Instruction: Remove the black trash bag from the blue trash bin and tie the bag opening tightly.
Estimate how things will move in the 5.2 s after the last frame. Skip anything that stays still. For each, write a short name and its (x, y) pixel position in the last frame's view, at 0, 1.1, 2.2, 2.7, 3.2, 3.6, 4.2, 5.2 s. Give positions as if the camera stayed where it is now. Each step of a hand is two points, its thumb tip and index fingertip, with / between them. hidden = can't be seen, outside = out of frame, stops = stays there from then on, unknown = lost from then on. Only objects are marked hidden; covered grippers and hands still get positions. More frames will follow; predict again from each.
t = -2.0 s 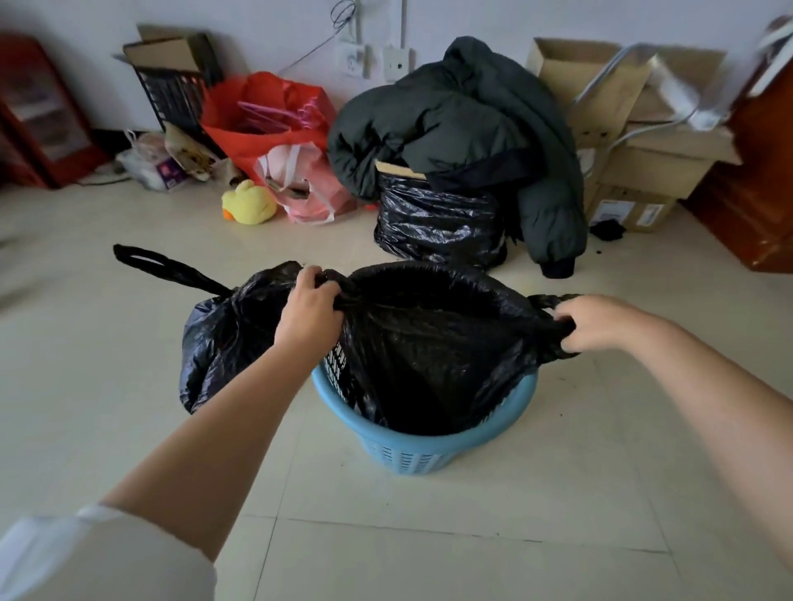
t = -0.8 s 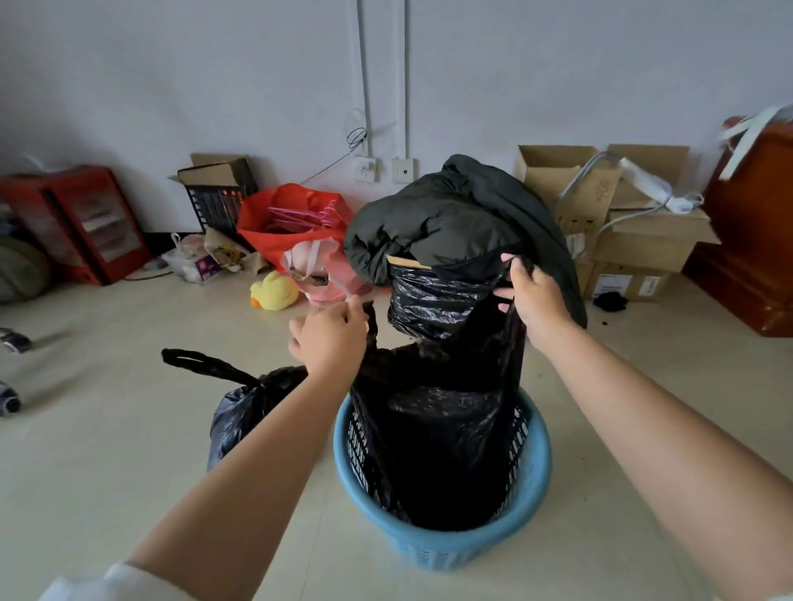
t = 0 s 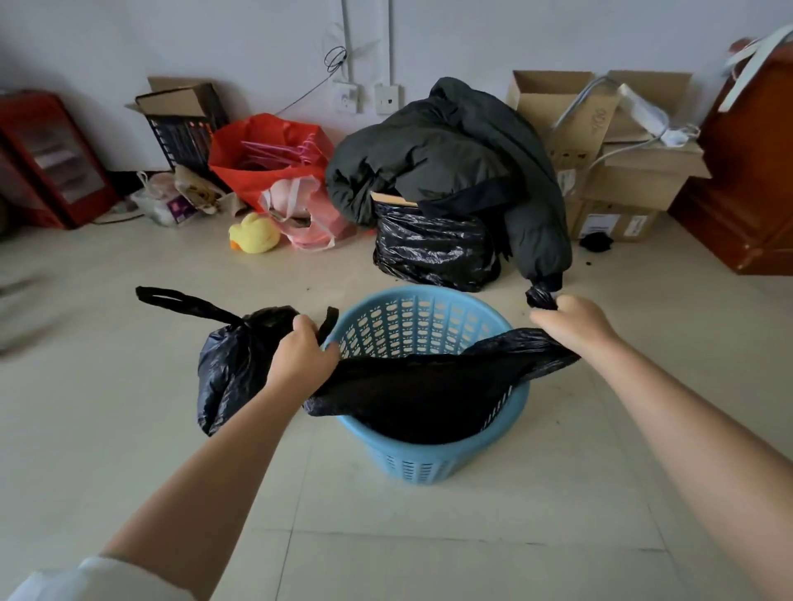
black trash bag: (431, 390) (447, 337) (597, 508) (587, 499) (591, 494) (609, 498) (597, 510) (595, 506)
left hand: (333, 338)/(316, 331) (398, 213)/(384, 211) (565, 401)/(573, 413) (533, 385)/(551, 400) (543, 391)/(556, 400) (551, 412)/(567, 420) (565, 372)/(574, 414) (587, 382)/(589, 421)
right hand: (536, 314)/(559, 325) (531, 197)/(551, 197) (698, 428)/(694, 415) (655, 388)/(643, 382) (707, 394)/(678, 377) (652, 411)/(655, 419) (597, 449)/(596, 456) (591, 417)/(578, 420)

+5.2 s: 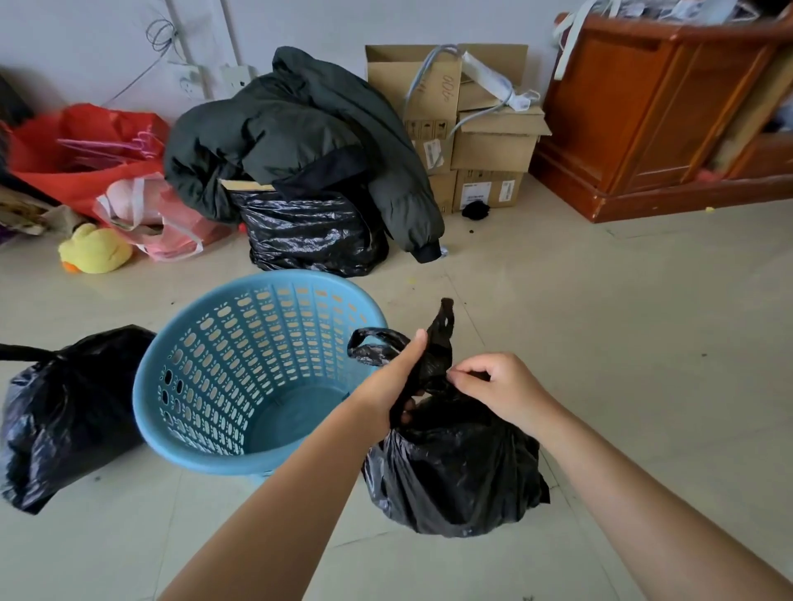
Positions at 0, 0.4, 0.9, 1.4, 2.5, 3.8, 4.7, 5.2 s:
black trash bag: (454, 465) (458, 469) (460, 458) (457, 456) (447, 456) (519, 457) (498, 460) (499, 494)
left hand: (432, 334)/(435, 375) (446, 372)/(441, 388) (425, 357)/(429, 366) (421, 356)/(435, 343) (331, 323)/(328, 357) (482, 444)/(432, 436) (439, 396)/(446, 391) (439, 388)/(455, 397)
right hand: (444, 371)/(435, 378) (484, 415)/(471, 415) (471, 362)/(469, 377) (465, 350)/(452, 357) (491, 367)/(531, 388) (551, 418)/(574, 417) (527, 447)/(576, 483) (549, 493)/(603, 526)

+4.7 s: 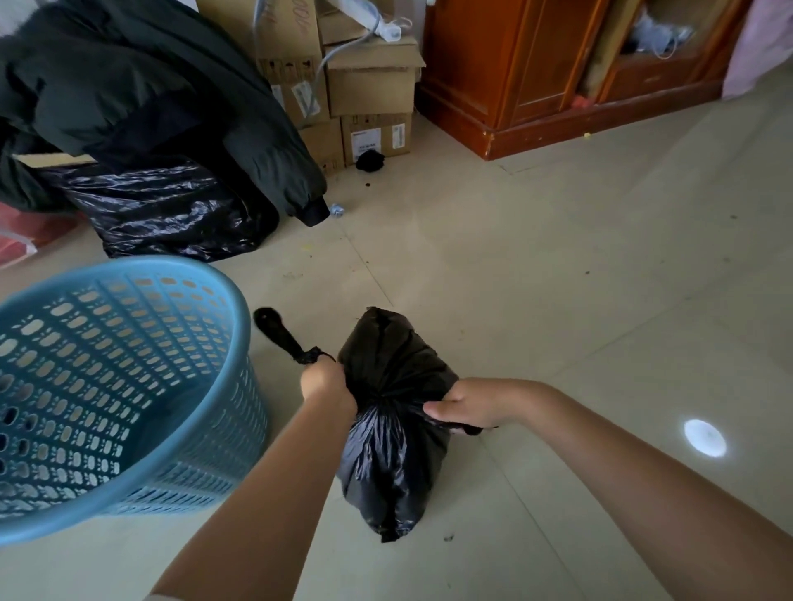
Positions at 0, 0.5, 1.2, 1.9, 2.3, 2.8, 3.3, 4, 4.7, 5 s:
black trash bag: (392, 421) (393, 457) (390, 445) (371, 468) (362, 474) (392, 419) (372, 434) (393, 460) (386, 481) (385, 456)
left hand: (327, 368)/(338, 361) (326, 360)/(342, 366) (402, 371)/(387, 385) (373, 394)/(368, 400) (361, 369)/(347, 409) (346, 373)/(358, 376) (367, 381)/(357, 386) (363, 421)/(352, 391) (335, 389)/(345, 381) (345, 374)/(346, 364)
right hand: (415, 402)/(461, 428) (438, 443)/(487, 464) (484, 354)/(476, 362) (453, 350)/(438, 323) (411, 361)/(409, 380) (390, 332)/(416, 364) (400, 460)/(425, 490) (404, 390)/(390, 395) (410, 399)/(381, 400) (407, 396)/(374, 387)

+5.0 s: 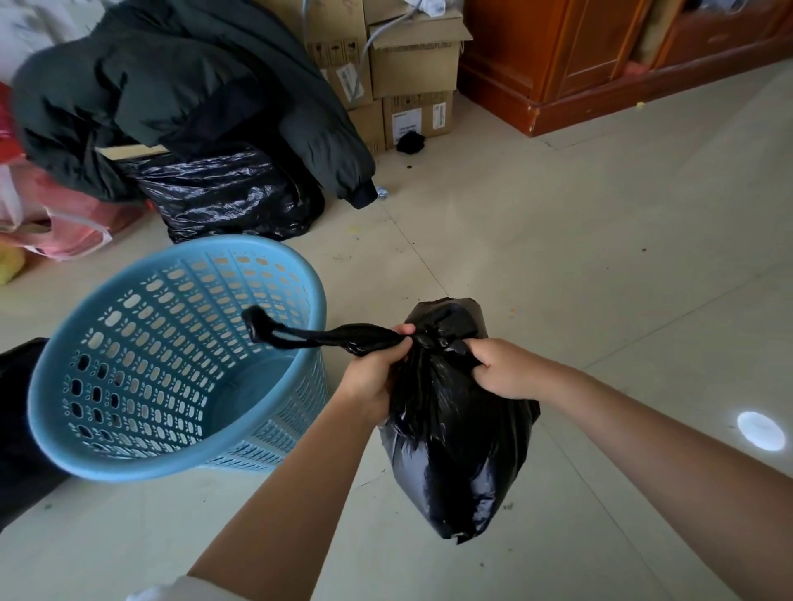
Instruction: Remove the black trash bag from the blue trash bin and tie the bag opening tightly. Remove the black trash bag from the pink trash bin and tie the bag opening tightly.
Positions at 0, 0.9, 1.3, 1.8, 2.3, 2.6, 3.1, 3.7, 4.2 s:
black trash bag: (456, 421) (465, 446) (474, 451) (473, 445) (460, 459) (448, 472) outside outside outside
knotted black trash bag: (17, 440) (17, 440) (17, 440) (17, 440) (17, 440) (17, 440) (17, 440) outside outside
left hand: (414, 345)/(418, 334) (426, 374)/(428, 378) (417, 397)/(414, 411) (404, 401)/(393, 424) (410, 431)/(408, 436) (377, 448)/(370, 464) outside outside outside
right hand: (475, 366)/(439, 358) (462, 374)/(437, 370) (491, 388)/(493, 399) (500, 395)/(498, 402) (490, 406)/(469, 401) (455, 420)/(462, 420) outside outside outside

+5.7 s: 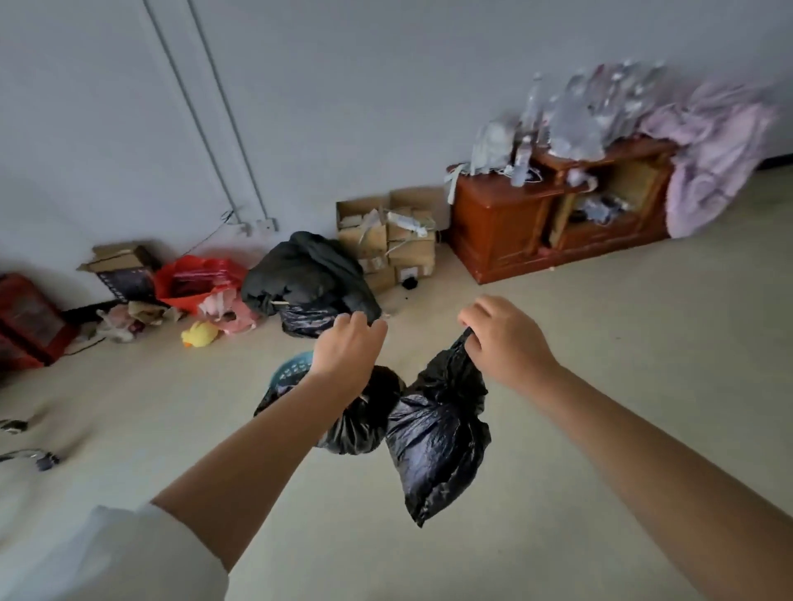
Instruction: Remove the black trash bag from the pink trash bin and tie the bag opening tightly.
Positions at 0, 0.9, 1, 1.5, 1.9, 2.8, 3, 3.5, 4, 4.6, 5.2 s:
black trash bag: (359, 415) outside outside outside outside outside outside outside outside outside outside
knotted black trash bag: (439, 434) outside outside outside outside outside outside outside outside stops
left hand: (353, 348)/(369, 325) outside outside outside outside outside outside outside outside unknown
right hand: (482, 344)/(475, 341) outside outside outside unknown

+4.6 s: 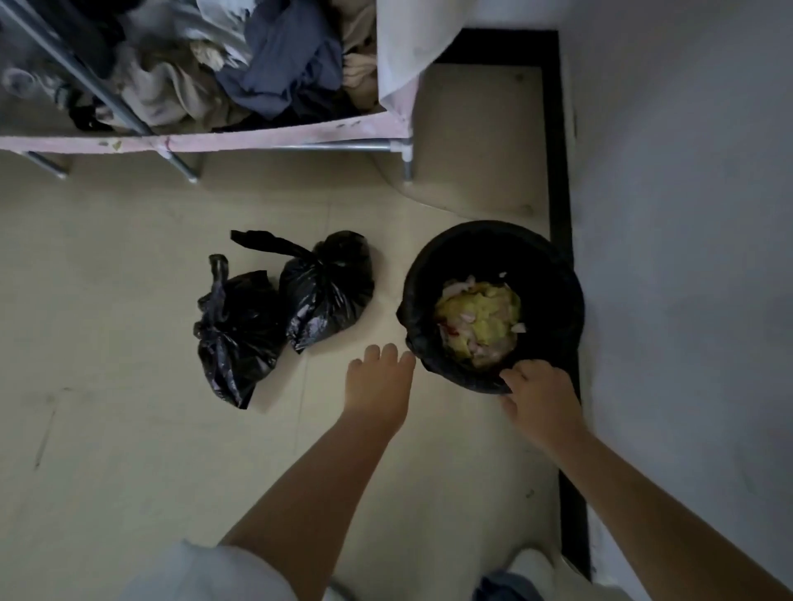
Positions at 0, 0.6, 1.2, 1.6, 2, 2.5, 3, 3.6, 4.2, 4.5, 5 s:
black trash bag with food scraps: (492, 306) (494, 309) (494, 311) (492, 305) (490, 307) (486, 293) (485, 292) (486, 302) (483, 299) (481, 319) (470, 298)
left hand: (396, 376)/(402, 345) (441, 374)/(436, 355) (430, 375)/(428, 374) (429, 328)/(430, 319) (455, 388)/(446, 365) (445, 305)/(442, 307) (413, 308)/(411, 296) (423, 307)/(420, 291) (391, 289)/(388, 282) (443, 236)/(453, 246) (373, 199)/(397, 219)
right hand: (506, 424)/(514, 405) (474, 383)/(485, 378) (476, 362)/(481, 364) (480, 347)/(490, 351) (498, 368)/(499, 366) (486, 362)/(504, 338) (597, 340)/(595, 359) (589, 306)/(585, 312) (588, 316)/(588, 329) (618, 243)/(622, 245) (612, 166)/(581, 181)

